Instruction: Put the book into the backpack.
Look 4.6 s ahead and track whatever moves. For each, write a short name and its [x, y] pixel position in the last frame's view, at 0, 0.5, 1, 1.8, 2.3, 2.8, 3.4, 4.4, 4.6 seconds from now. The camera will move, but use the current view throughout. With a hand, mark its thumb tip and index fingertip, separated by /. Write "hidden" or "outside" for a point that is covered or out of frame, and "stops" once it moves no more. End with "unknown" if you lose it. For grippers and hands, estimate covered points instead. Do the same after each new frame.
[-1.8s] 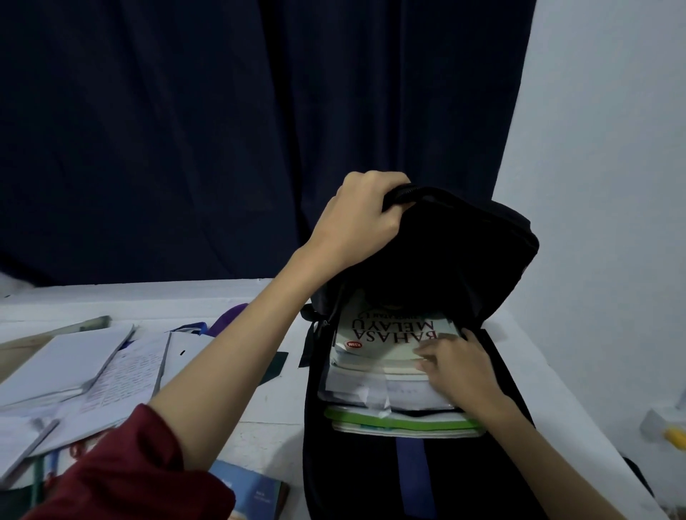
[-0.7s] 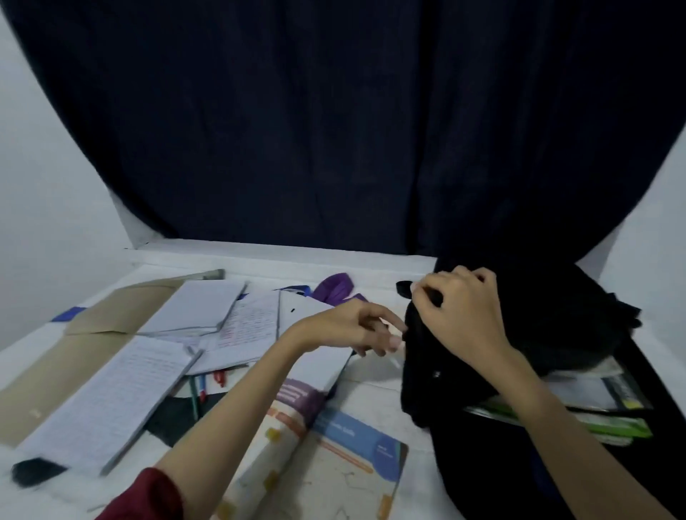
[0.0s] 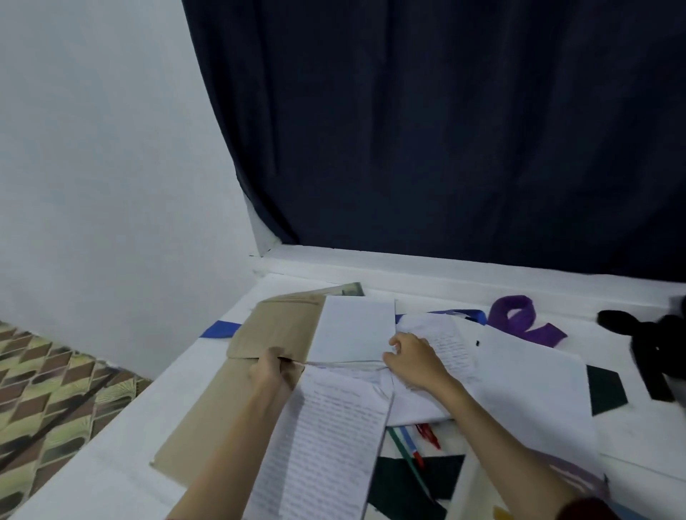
black backpack: [662, 348] [662, 348] [662, 348] [662, 348] outside outside outside outside outside
brown exercise book: [319, 329] [361, 325] [365, 324] outside outside outside outside outside hidden
left hand: [284, 352]/[283, 348] [323, 334]/[328, 330] [342, 323]/[345, 321] [673, 311]/outside outside outside outside outside outside
right hand: [383, 352]/[388, 342] [400, 309]/[397, 336] [390, 338]/[393, 338] outside outside outside outside outside outside

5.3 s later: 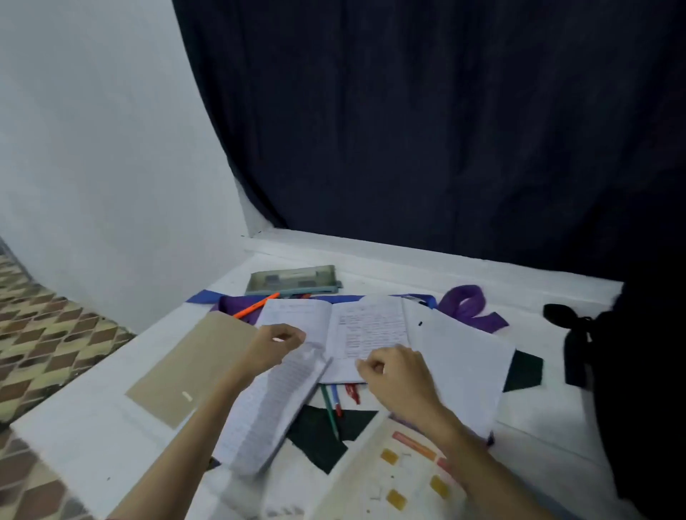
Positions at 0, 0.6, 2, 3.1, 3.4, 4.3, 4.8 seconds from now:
black backpack: [643, 386] [643, 386] [643, 386] outside outside outside outside
brown exercise book: [236, 381] [248, 390] [582, 359] outside outside outside outside
left hand: [302, 334]/[303, 340] [190, 341]/[178, 341] [559, 311]/[583, 294] outside outside outside outside
right hand: [355, 357]/[373, 381] [298, 360]/[310, 372] [606, 341]/[608, 352] outside outside outside outside

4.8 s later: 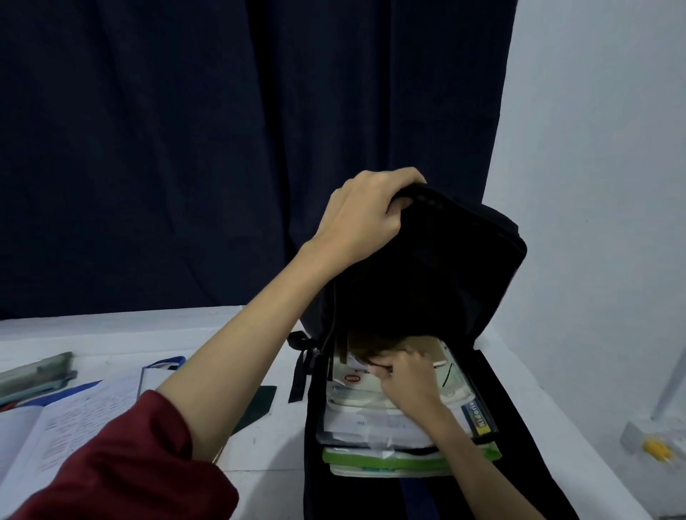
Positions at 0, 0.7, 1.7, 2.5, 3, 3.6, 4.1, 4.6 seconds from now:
black backpack: [413, 359] [418, 357] [380, 385] [380, 385] [380, 385] [380, 385] [380, 385] [421, 455]
brown exercise book: [54, 434] [54, 434] [54, 434] [61, 447] [124, 434] [134, 393] [285, 345] [458, 352]
left hand: [403, 193]/[424, 190] [406, 198]/[427, 196] [106, 405]/[111, 406] outside [60, 422]/[72, 429] [57, 404]/[53, 397] [187, 338]/[186, 335] [331, 393]/[291, 337]
right hand: [369, 362]/[362, 353] [372, 368]/[356, 361] [152, 377]/[149, 373] outside [107, 428]/[129, 430] [118, 403]/[102, 398] [247, 343]/[257, 299] [488, 372]/[477, 362]

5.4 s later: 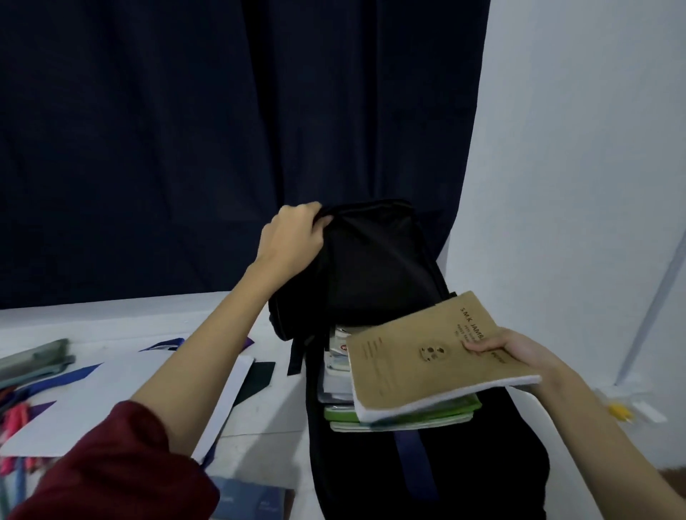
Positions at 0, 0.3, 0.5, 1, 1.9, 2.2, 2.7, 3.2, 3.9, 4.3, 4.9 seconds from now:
black backpack: [397, 365] [403, 344] [402, 337] [402, 329] [395, 322] [372, 344] [266, 352] stops
brown exercise book: [434, 357] [419, 329] [397, 316] [379, 323] [373, 318] hidden hidden hidden hidden hidden hidden
white Buku Latihan exercise book: [123, 402] [123, 402] [123, 402] [123, 402] [123, 402] [123, 402] [123, 402] [82, 391] [153, 404] [149, 318] [374, 318]
left hand: [327, 211]/[316, 226] [379, 173]/[373, 186] [375, 167]/[369, 180] [378, 162]/[373, 179] [361, 169]/[363, 183] [302, 267]/[291, 277] [64, 406]/[51, 404] [62, 368]/[71, 389] [158, 391]/[151, 386] [143, 308]/[149, 304] [317, 301]/[316, 253]
right hand: [462, 349]/[445, 343] [423, 338]/[422, 323] [370, 315]/[370, 317] [383, 336]/[375, 326] [384, 345]/[390, 341] [332, 287]/[330, 282] [146, 401]/[150, 413] [127, 388]/[139, 411] [215, 398]/[227, 395] [217, 321]/[266, 278] [411, 299]/[405, 292]

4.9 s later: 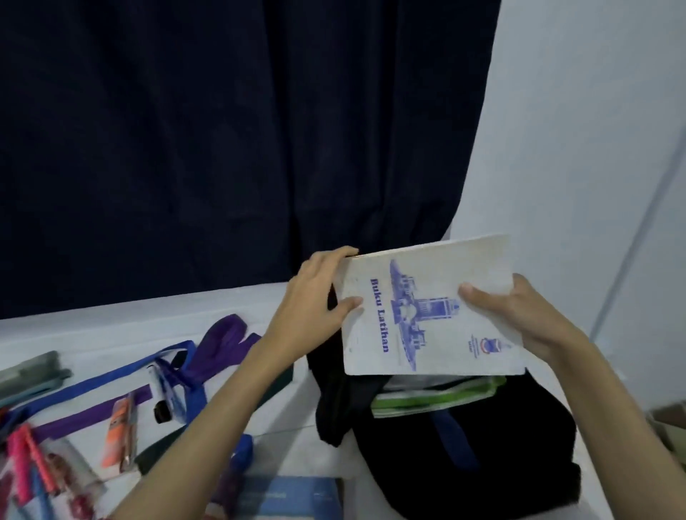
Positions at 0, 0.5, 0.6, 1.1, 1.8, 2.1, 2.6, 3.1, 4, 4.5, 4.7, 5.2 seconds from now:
black backpack: [445, 397] [458, 395] [467, 390] [467, 341] [449, 298] [447, 289] [447, 291] [441, 348] [408, 447] stops
white Buku Latihan exercise book: [429, 309] [504, 356] [500, 376] [441, 317] [411, 303] [406, 300] [396, 300] hidden hidden hidden hidden hidden
Matematik textbook: [279, 499] [279, 499] [279, 499] [279, 499] [279, 499] [279, 499] [279, 499] [279, 499] outside outside outside outside
left hand: [361, 295]/[356, 248] [343, 324]/[337, 321] [343, 292]/[335, 294] [411, 179]/[415, 175] [420, 157]/[428, 159] [431, 149]/[432, 155] [440, 153]/[433, 156] [388, 221]/[386, 215] outside outside/[171, 514] outside outside
right hand: [458, 288]/[448, 282] [523, 328]/[506, 321] [515, 335]/[495, 329] [463, 315]/[463, 311] [400, 321]/[415, 324] [389, 318]/[380, 307] [413, 337]/[398, 327] [416, 293]/[412, 304] [275, 496]/[284, 486] [264, 490]/[265, 504] [277, 466]/[296, 496] [295, 504]/[311, 517]

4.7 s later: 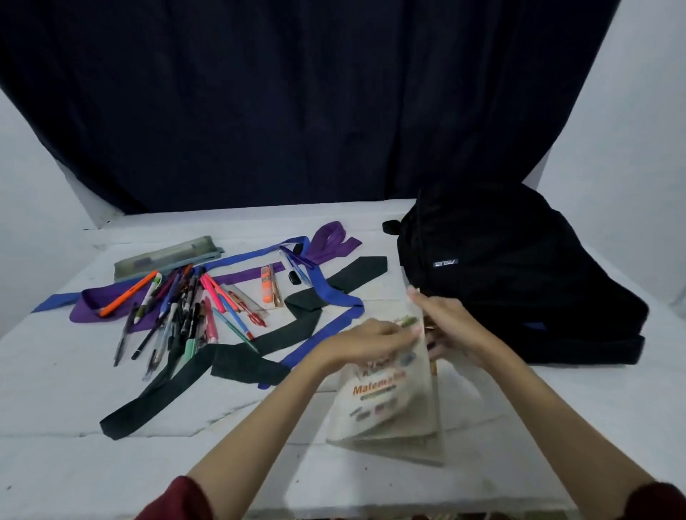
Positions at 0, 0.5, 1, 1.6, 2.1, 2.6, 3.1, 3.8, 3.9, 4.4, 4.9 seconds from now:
black backpack: [509, 273] [509, 273] [509, 273] [509, 273] [525, 271] [574, 238] [576, 185] [571, 170] [570, 169] [574, 171] [599, 215]
Matematik textbook: [388, 386] [392, 383] [376, 319] [521, 252] [631, 205] [610, 223] [538, 201] [505, 204] [495, 207] [499, 207] hidden
left hand: [419, 324]/[411, 347] [368, 347]/[357, 341] [354, 291]/[356, 270] [424, 214]/[420, 206] [484, 273]/[484, 271] [520, 113]/[496, 130] [575, 48]/[547, 51] [573, 43]/[546, 49] [574, 43]/[547, 49] [575, 53]/[549, 60] [575, 109]/[560, 112]
right hand: [404, 291]/[412, 317] [402, 334]/[414, 342] [387, 287]/[396, 234] [530, 248]/[529, 242] [654, 206]/[653, 196] [625, 221]/[606, 218] [508, 204]/[503, 208] [482, 227]/[481, 232] [480, 243]/[479, 235] [486, 238]/[484, 230] [609, 136]/[645, 92]

